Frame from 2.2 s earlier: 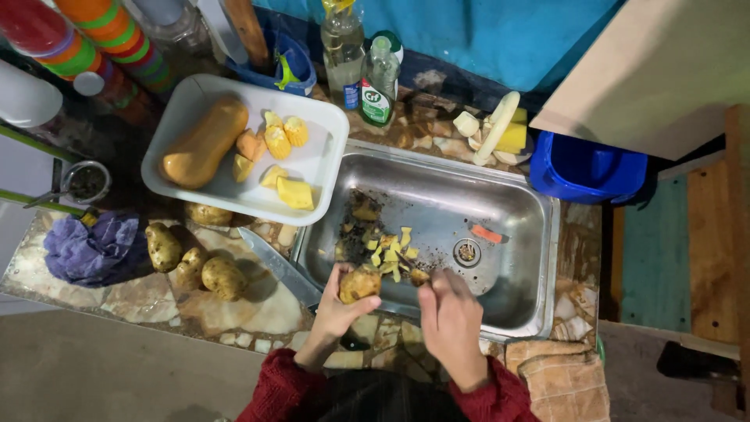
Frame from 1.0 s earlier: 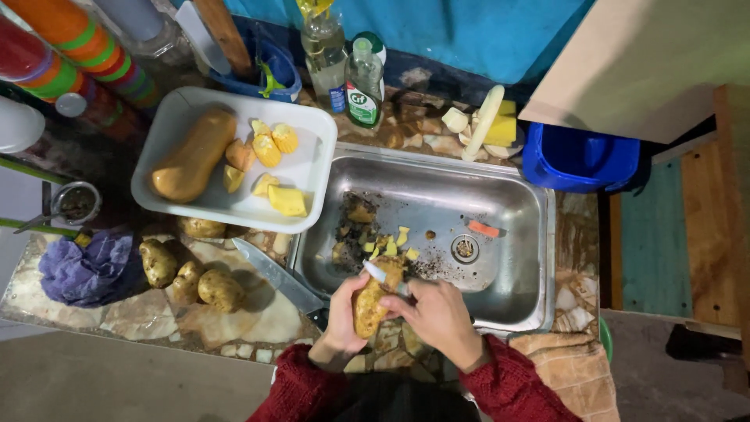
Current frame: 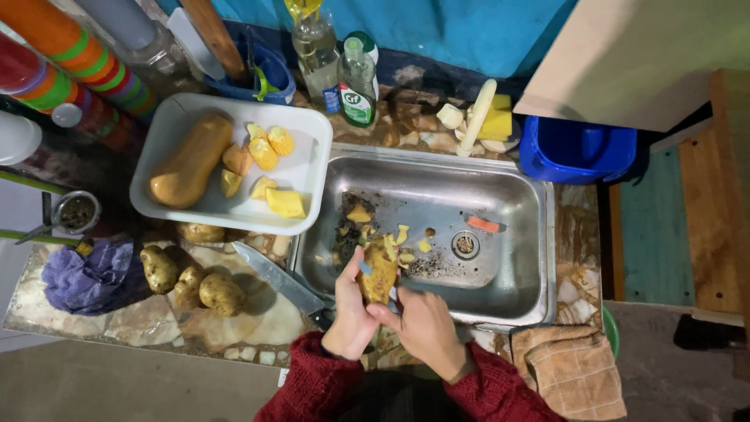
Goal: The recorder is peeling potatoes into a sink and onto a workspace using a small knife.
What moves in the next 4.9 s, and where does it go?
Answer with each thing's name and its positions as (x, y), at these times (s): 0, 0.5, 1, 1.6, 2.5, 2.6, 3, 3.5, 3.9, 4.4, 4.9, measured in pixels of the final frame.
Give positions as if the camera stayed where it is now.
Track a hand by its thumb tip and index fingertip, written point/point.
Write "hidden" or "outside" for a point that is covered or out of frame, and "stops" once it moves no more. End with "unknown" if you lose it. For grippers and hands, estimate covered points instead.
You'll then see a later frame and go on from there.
long yellow potato: (379, 274) (381, 278) (356, 281) (370, 295) (372, 292) (373, 293) (375, 291) (376, 282) (376, 277) (371, 272) (358, 279)
small paring knife: (382, 284) (373, 292) (390, 261) (390, 249) (382, 277) (383, 282) (393, 256) (383, 278) (386, 275) (364, 305) (388, 251)
left hand: (358, 249)/(384, 248) (356, 254)/(381, 256) (339, 261)/(360, 256) (358, 270)/(381, 266) (357, 267)/(382, 266) (357, 268)/(382, 268) (359, 267)/(381, 248) (357, 261)/(377, 251) (356, 262)/(374, 255) (351, 262)/(369, 258) (347, 268)/(366, 262)
right hand: (369, 310)/(396, 304) (369, 316)/(399, 315) (368, 304)/(400, 288) (365, 321)/(395, 267) (370, 306)/(405, 296) (373, 304)/(404, 296) (367, 313)/(408, 282) (369, 313)/(401, 297) (361, 325)/(400, 290) (362, 315)/(389, 321) (369, 305)/(398, 285)

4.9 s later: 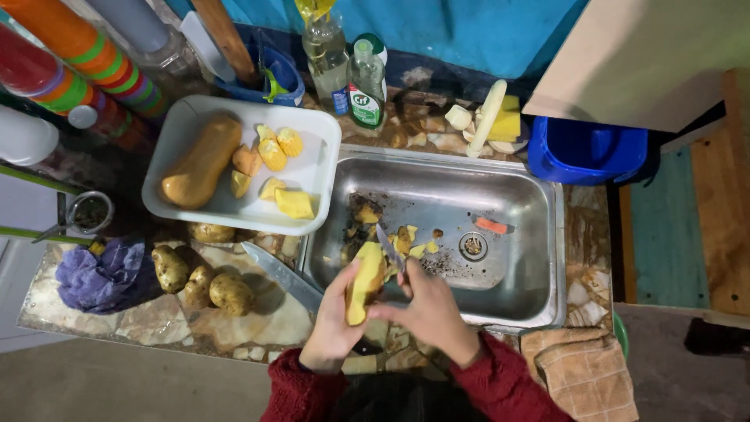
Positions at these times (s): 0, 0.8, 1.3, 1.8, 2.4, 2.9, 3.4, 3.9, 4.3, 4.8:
long yellow potato: (364, 281) (377, 298) (375, 295) (376, 280) (370, 278) (367, 288) (373, 284) (365, 276) (365, 286) (377, 294)
small paring knife: (394, 253) (396, 257) (381, 280) (385, 274) (365, 313) (384, 259) (376, 285) (368, 312) (393, 260) (393, 256)
left hand: (353, 271)/(372, 264) (362, 272)/(390, 280) (360, 268)/(385, 269) (360, 256)/(381, 259) (372, 286)/(364, 257) (353, 266)/(379, 271) (358, 261)/(378, 264) (368, 277)/(366, 259) (351, 264)/(373, 264) (363, 267)/(391, 273)
right hand: (375, 308)/(404, 288) (373, 311)/(402, 282) (376, 294)/(405, 300) (364, 329)/(407, 298) (368, 320)/(389, 326) (362, 332)/(400, 267) (365, 331)/(403, 304) (371, 318)/(396, 323) (378, 302)/(408, 291) (373, 314)/(414, 285)

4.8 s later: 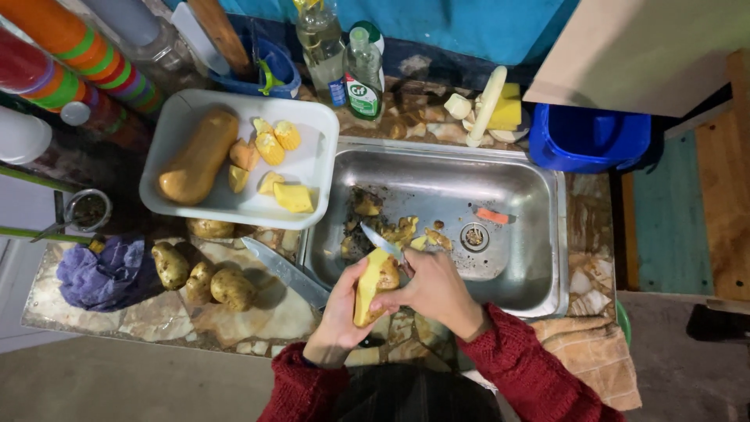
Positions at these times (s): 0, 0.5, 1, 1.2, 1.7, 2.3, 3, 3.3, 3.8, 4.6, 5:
long yellow potato: (375, 286) (376, 280) (374, 278) (374, 275) (371, 265) (364, 271) (347, 279) (361, 283) (370, 289) stops
small paring knife: (390, 249) (392, 249) (386, 260) (379, 274) (371, 292) (378, 279) (388, 259) (384, 249) (391, 250) (398, 254) (387, 268)
left hand: (361, 260)/(388, 265) (364, 255)/(385, 241) (362, 255)/(384, 249) (359, 251)/(382, 241) (349, 254)/(355, 234) (345, 261)/(351, 252) (332, 263)/(349, 259) (343, 266)/(373, 265) (354, 269)/(382, 267) (360, 265)/(383, 259) (362, 262)/(383, 263)
right hand: (371, 307)/(412, 276) (371, 304)/(412, 276) (371, 318)/(410, 283) (371, 310)/(407, 290) (366, 311)/(400, 307) (370, 296)/(403, 285) (383, 272)/(401, 287) (366, 298)/(402, 278) (372, 319)/(411, 278) (376, 309)/(415, 280) (379, 303)/(419, 294)

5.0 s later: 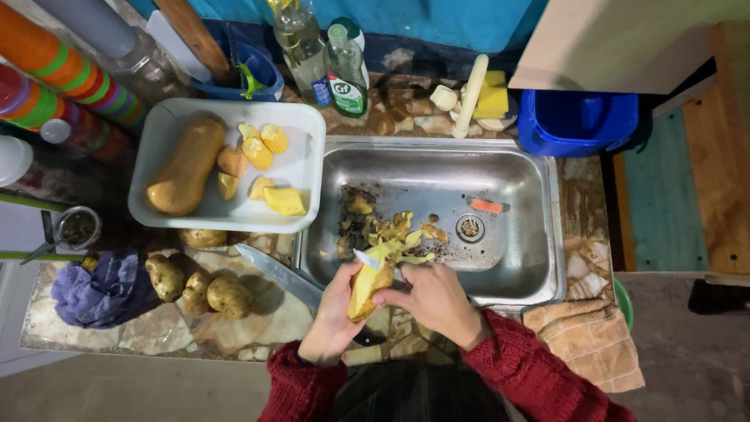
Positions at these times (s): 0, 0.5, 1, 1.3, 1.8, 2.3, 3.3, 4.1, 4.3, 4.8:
long yellow potato: (370, 286) (371, 275) (373, 268) (366, 264) (364, 267) (347, 279) (363, 294) (367, 287) stops
small paring knife: (382, 266) (386, 259) (381, 273) (373, 289) (373, 277) (369, 262) (378, 259) (384, 252) (379, 264) (373, 276)
left hand: (357, 262)/(378, 261) (358, 251)/(376, 253) (359, 255)/(372, 250) (346, 252)/(366, 249) (347, 262)/(363, 251) (331, 262)/(347, 258) (352, 261)/(378, 267) (356, 259)/(376, 259) (354, 258)/(376, 257) (347, 257)/(369, 258)
right hand: (375, 302)/(415, 290) (365, 322)/(407, 281) (368, 315)/(410, 296) (366, 312)/(404, 305) (365, 306)/(404, 297) (377, 273)/(395, 298) (363, 305)/(402, 287) (363, 318)/(405, 280) (364, 312)/(403, 291) (361, 329)/(395, 291)

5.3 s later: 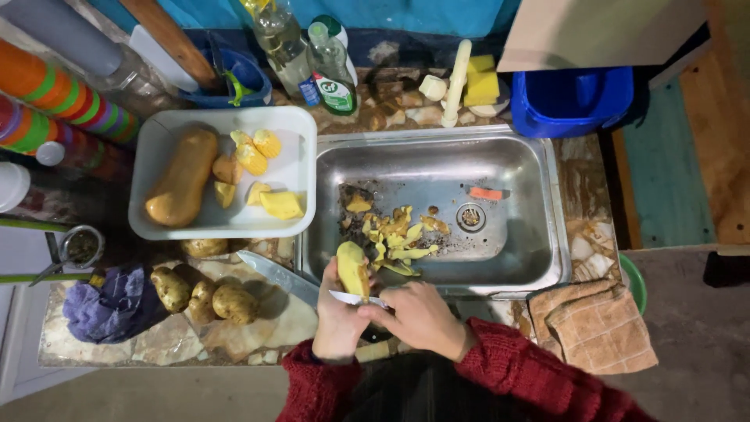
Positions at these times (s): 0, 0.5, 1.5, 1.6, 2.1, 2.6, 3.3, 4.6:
long yellow potato: (354, 271) (358, 284) (362, 281) (362, 280) (358, 274) (350, 280) (348, 283) (259, 205)
small paring knife: (364, 301) (378, 248) (373, 266) (370, 262) (362, 294) (384, 259) (396, 240) (415, 246)
left hand: (337, 259)/(355, 257) (344, 262)/(364, 263) (348, 262)/(369, 254) (348, 259)/(368, 250) (341, 254)/(358, 252) (332, 257)/(352, 262) (330, 265)/(354, 264) (231, 255)/(213, 244)
right hand: (363, 312)/(383, 308) (365, 286)/(391, 274) (358, 301)/(382, 286) (357, 320)/(383, 279) (354, 325)/(390, 308) (382, 270)/(391, 286) (386, 257)/(401, 255) (414, 262)/(427, 277)

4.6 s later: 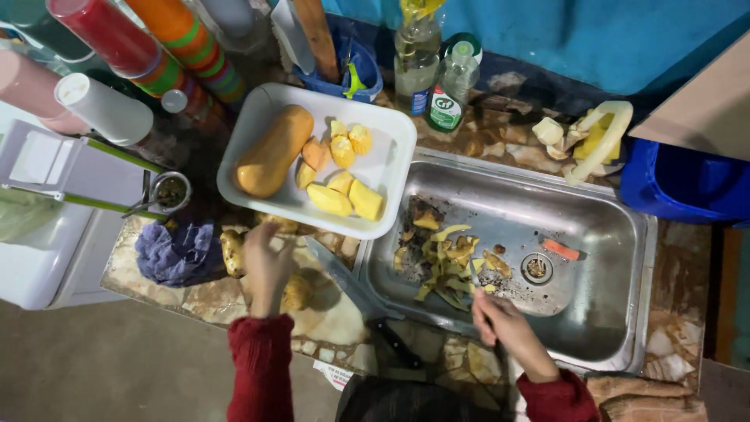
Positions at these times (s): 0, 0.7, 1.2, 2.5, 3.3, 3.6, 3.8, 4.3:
small paring knife: (477, 285) (458, 316) (459, 304) (482, 309) (502, 327) (486, 331) (487, 324) (477, 331)
large round brown potato: (295, 292) (288, 282) (446, 327) (475, 333) (488, 357) (482, 341) (484, 341) (477, 331)
left hand: (296, 243)/(282, 228) (295, 277)/(281, 284) (452, 341)/(431, 299) (444, 313)/(451, 288) (467, 305)/(488, 311) (459, 292)/(484, 300) (456, 291)/(484, 301) (445, 291)/(469, 294)
right hand: (473, 302)/(480, 320) (449, 335)/(468, 330) (437, 347)/(472, 333) (471, 333)/(478, 326) (489, 385)/(534, 358) (482, 359)/(521, 356) (475, 367)/(508, 346) (464, 369)/(502, 355)

